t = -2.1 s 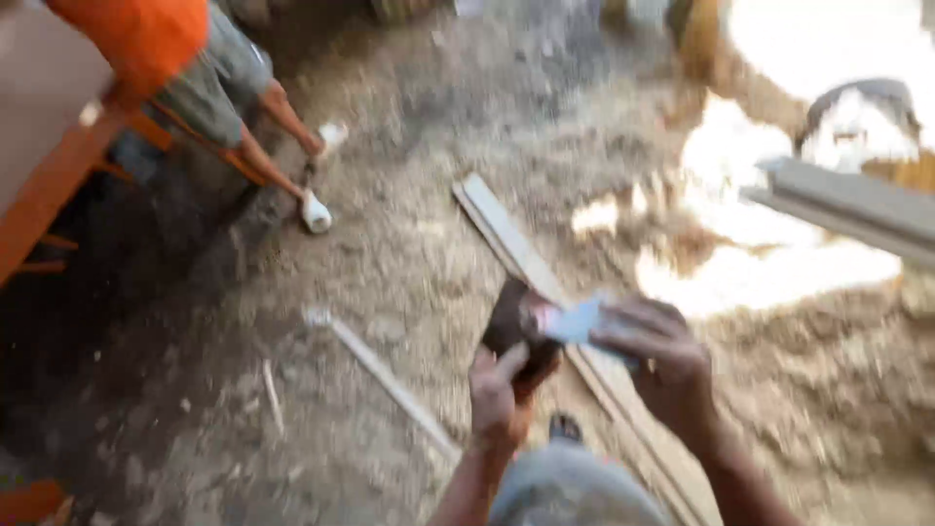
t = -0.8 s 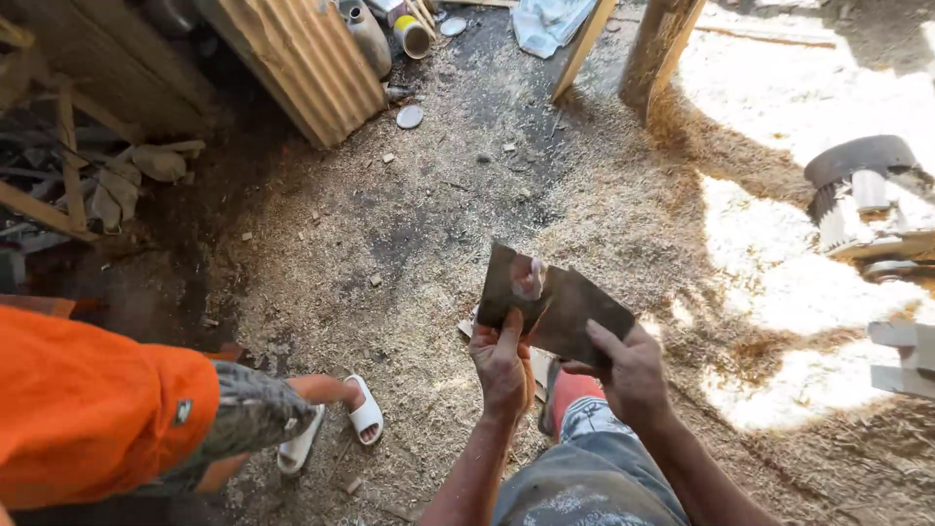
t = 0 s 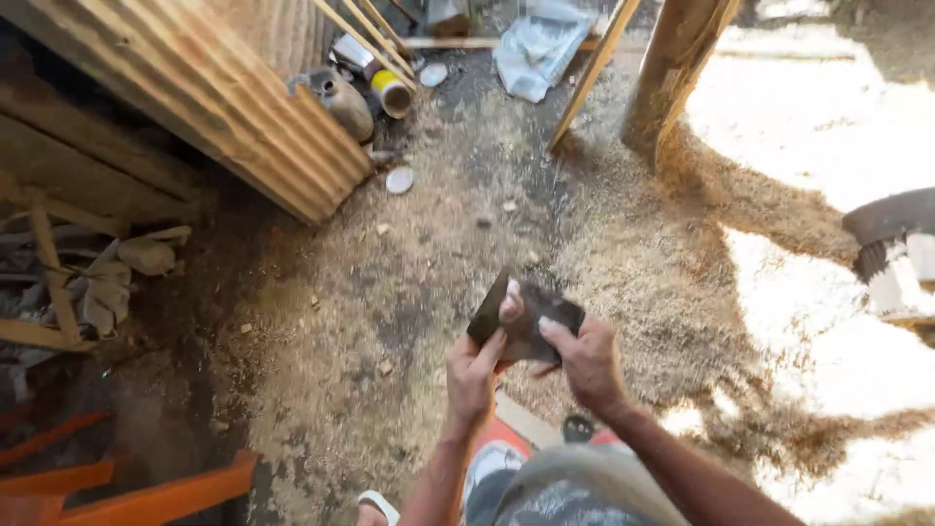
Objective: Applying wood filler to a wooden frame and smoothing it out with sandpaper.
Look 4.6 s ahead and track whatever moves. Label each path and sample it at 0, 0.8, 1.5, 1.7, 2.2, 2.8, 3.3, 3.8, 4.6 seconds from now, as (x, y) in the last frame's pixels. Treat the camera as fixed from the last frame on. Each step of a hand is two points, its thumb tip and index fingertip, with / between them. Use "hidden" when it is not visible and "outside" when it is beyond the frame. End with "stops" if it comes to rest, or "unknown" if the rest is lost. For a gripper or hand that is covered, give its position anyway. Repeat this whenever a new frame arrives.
metal scraper plate with a blob of pink filler: (500, 311) (399, 99) outside outside outside outside outside outside outside
flat metal putty scraper: (546, 323) (417, 86) outside outside outside outside outside outside outside
left hand: (500, 328)/(506, 316) (397, 109)/(406, 107) outside outside outside outside outside outside outside
right hand: (546, 318)/(533, 310) (429, 103)/(418, 85) outside outside outside outside outside outside outside

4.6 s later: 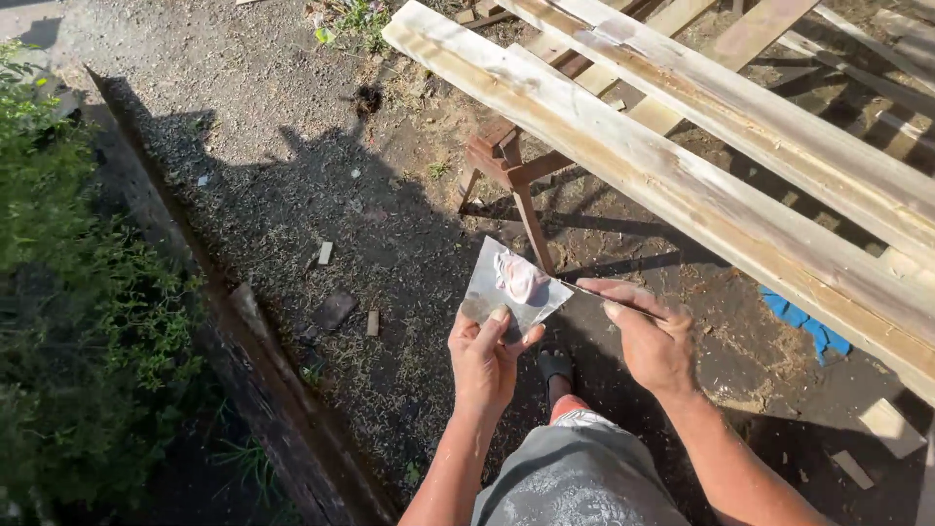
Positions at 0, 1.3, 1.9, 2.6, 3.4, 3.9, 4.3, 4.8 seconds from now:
metal scraper plate with a blob of pink filler: (511, 289) outside outside outside outside outside outside outside
flat metal putty scraper: (596, 295) outside outside outside outside outside outside outside
left hand: (501, 309)/(497, 288) outside outside outside outside outside outside outside
right hand: (612, 307)/(599, 290) outside outside outside outside outside outside outside

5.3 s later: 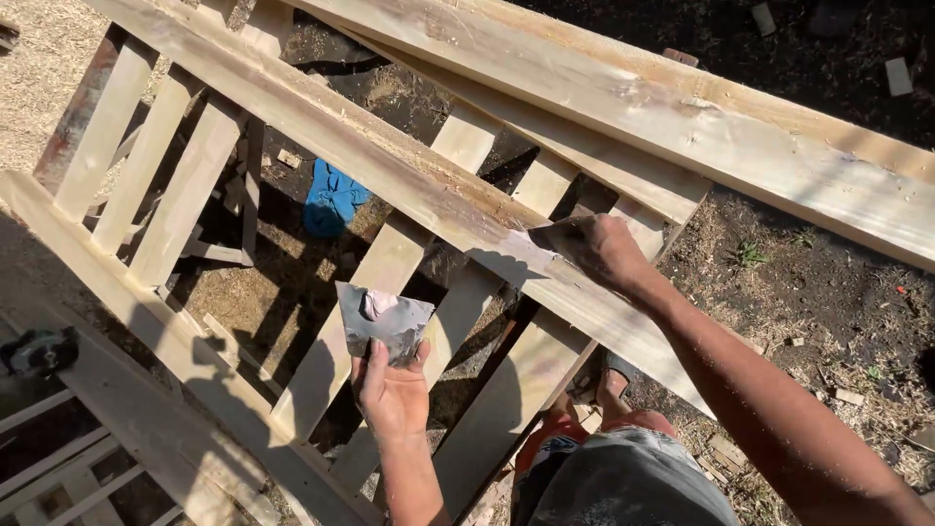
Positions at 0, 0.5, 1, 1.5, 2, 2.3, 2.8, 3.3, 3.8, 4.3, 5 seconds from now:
metal scraper plate with a blob of pink filler: (381, 321) (369, 295) (384, 278) (377, 280) (373, 279) (370, 283) (352, 293) (362, 326) (380, 318) (359, 316) (332, 330)
flat metal putty scraper: (552, 238) (520, 222) (520, 229) (531, 213) (508, 218) (509, 233) (516, 267) (524, 203) (523, 203) (511, 197) (597, 178)
left hand: (379, 347)/(363, 322) (361, 318)/(363, 301) (375, 298)/(374, 280) (366, 297)/(366, 283) (364, 296)/(362, 282) (362, 300)/(362, 284) (344, 310)/(344, 299) (353, 342)/(352, 326) (370, 333)/(371, 319) (351, 333)/(350, 317) (331, 345)/(337, 330)
right hand: (569, 249)/(566, 245) (541, 236)/(541, 227) (504, 264)/(504, 227) (537, 213)/(526, 203) (508, 244)/(507, 213) (490, 264)/(493, 231) (526, 261)/(521, 251) (521, 196)/(522, 188) (523, 198)/(514, 184) (521, 200)/(525, 191) (610, 184)/(612, 168)

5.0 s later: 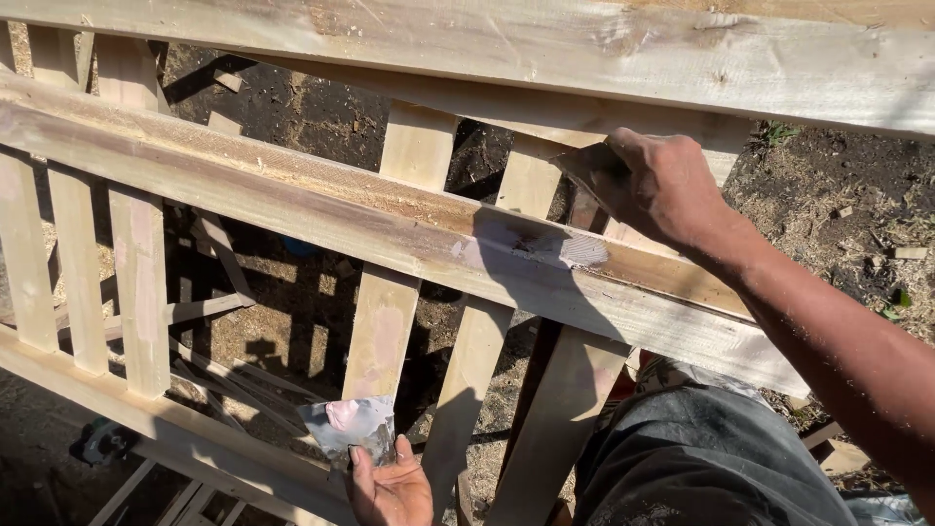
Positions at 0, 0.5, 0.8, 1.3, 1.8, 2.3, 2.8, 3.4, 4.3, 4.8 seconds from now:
metal scraper plate with a blob of pink filler: (351, 428) (434, 350) (494, 331) (442, 345) (449, 333) (427, 336) (413, 333) (564, 322) (606, 333) (644, 356)
flat metal putty scraper: (596, 175) (757, 253) (691, 272) (725, 296) (634, 283) (622, 288) (614, 322) (687, 312) (660, 327) (619, 256)
left hand: (355, 449)/(356, 422) (427, 378)/(410, 349) (481, 357)/(470, 324) (436, 371)/(422, 351) (438, 360)/(427, 349) (418, 361)/(401, 335) (403, 358)/(401, 350) (536, 339)/(531, 309) (579, 354)/(572, 322) (606, 369)/(602, 338)
right hand: (615, 180)/(612, 157) (784, 249)/(773, 230) (718, 281)/(699, 254) (759, 329)/(727, 287) (626, 325)/(611, 276) (604, 334)/(600, 285) (612, 358)/(588, 319) (684, 299)/(655, 302) (658, 305)/(627, 296) (657, 261)/(642, 246)

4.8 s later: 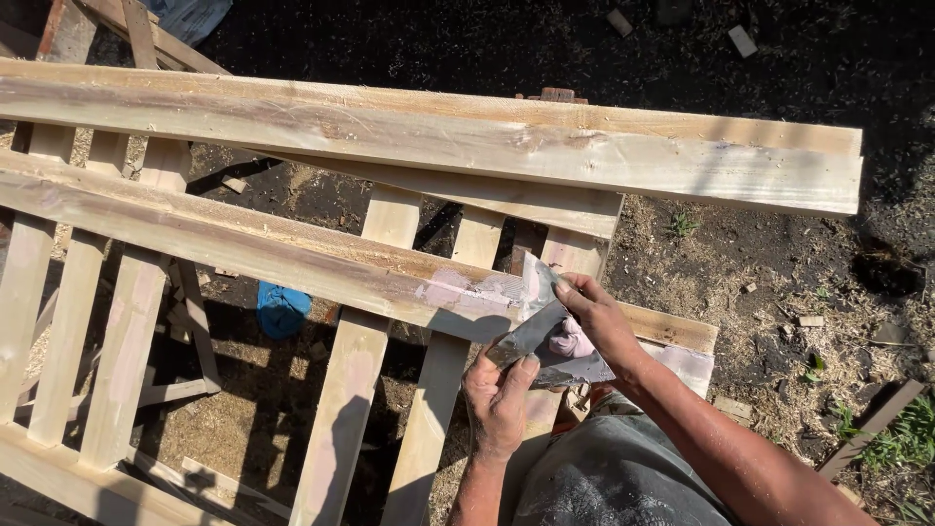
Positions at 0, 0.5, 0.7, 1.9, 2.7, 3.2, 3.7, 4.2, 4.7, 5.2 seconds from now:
metal scraper plate with a blob of pink filler: (554, 346) (502, 327) (498, 329) (499, 329) (493, 314) (546, 304) (504, 274) (501, 294) (493, 300) (477, 308)
flat metal putty scraper: (539, 286) (595, 293) (585, 310) (569, 330) (587, 325) (585, 325) (667, 343) (648, 367) (669, 319) (658, 315)
left hand: (526, 358)/(523, 336) (489, 346)/(485, 328) (489, 343)/(484, 324) (487, 349)/(479, 333) (484, 335)/(468, 309) (530, 321)/(520, 295) (491, 299)/(477, 276) (492, 312)/(481, 291) (484, 318)/(472, 297) (468, 325)/(460, 308)
right hand: (565, 286)/(557, 279) (608, 307)/(604, 285) (596, 329)/(585, 298) (584, 365)/(569, 318) (605, 353)/(588, 316) (606, 362)/(577, 326) (696, 371)/(673, 337) (626, 408)/(627, 365) (692, 304)/(670, 305) (673, 301)/(658, 305)

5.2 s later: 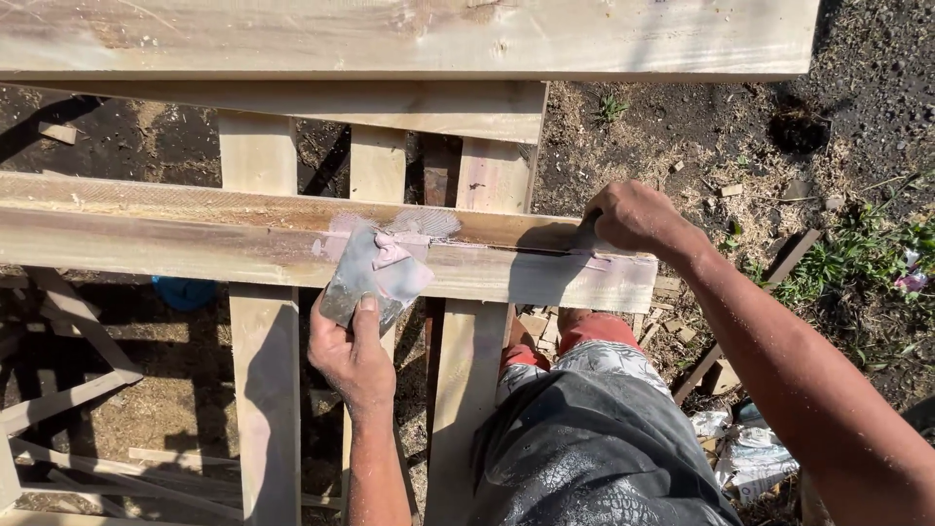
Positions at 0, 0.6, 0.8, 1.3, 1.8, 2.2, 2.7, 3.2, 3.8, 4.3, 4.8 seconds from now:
metal scraper plate with a blob of pink filler: (374, 276) (367, 269) (363, 273) (362, 274) (361, 277) (354, 284) (464, 303) (460, 276) (334, 272) (293, 282) (300, 290)
flat metal putty scraper: (586, 235) (589, 276) (589, 277) (639, 273) (573, 288) (555, 297) (525, 294) (536, 334) (550, 270) (538, 317) (515, 300)
left hand: (367, 300)/(352, 280) (359, 298)/(345, 277) (353, 300)/(340, 283) (351, 302)/(341, 289) (350, 305)/(340, 291) (340, 314)/(325, 291) (449, 318)/(452, 296) (433, 307)/(419, 277) (327, 302)/(310, 281) (285, 306)/(273, 295) (294, 317)/(283, 306)
right hand: (600, 217)/(585, 223) (570, 321)/(571, 279) (570, 320)/(572, 284) (633, 303)/(632, 267) (546, 326)/(558, 290) (537, 336)/(537, 298) (563, 322)/(537, 290) (558, 334)/(532, 313) (544, 302)/(534, 265) (555, 334)/(540, 310) (503, 339)/(500, 300)

